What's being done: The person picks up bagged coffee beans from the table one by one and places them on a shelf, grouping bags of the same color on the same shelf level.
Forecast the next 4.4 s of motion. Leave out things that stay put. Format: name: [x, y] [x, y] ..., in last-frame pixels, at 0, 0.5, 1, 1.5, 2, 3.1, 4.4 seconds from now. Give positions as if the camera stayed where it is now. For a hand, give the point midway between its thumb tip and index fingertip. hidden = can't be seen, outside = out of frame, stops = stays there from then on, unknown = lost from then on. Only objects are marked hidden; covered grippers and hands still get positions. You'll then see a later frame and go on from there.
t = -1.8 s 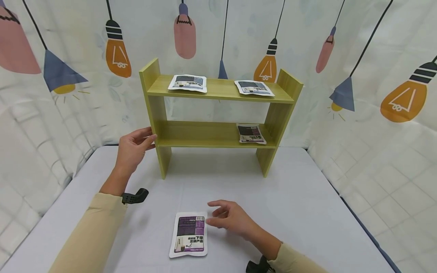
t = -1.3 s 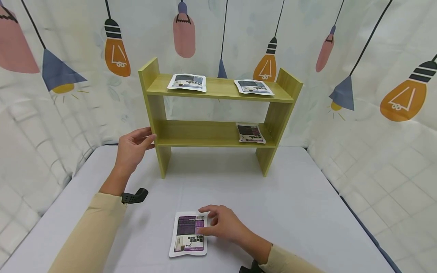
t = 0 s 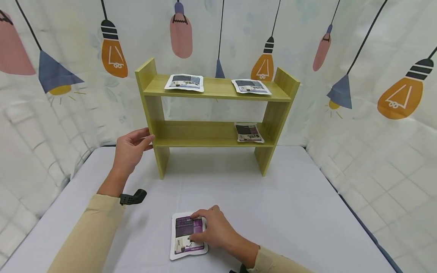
purple and white coffee bean bag: [190, 235] [190, 235] [188, 236] [189, 234] [190, 232] [190, 232] [185, 217]
right hand: [182, 233] [181, 233] [182, 233] [182, 234] [182, 233] [182, 233] [179, 219]

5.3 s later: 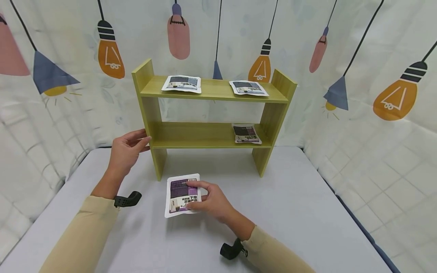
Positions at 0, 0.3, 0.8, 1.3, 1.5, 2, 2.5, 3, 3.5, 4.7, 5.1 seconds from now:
purple and white coffee bean bag: [183, 195] [182, 189] [181, 179] [181, 171] [181, 166] [179, 157] [180, 153] [180, 153] [180, 152] [179, 148] [179, 147]
right hand: [178, 198] [177, 192] [176, 183] [176, 174] [176, 169] [174, 160] [176, 155] [174, 154] [174, 157] [172, 153] [172, 151]

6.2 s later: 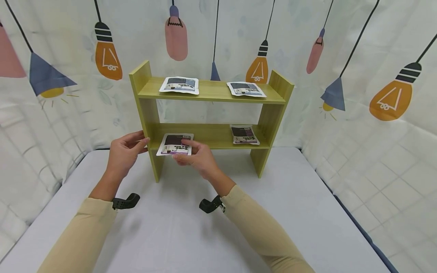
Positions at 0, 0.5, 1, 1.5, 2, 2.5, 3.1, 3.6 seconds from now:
purple and white coffee bean bag: [175, 144] [175, 142] [175, 140] [175, 139] [175, 137] stops
right hand: [169, 150] [168, 148] [168, 146] [167, 145] [167, 143] stops

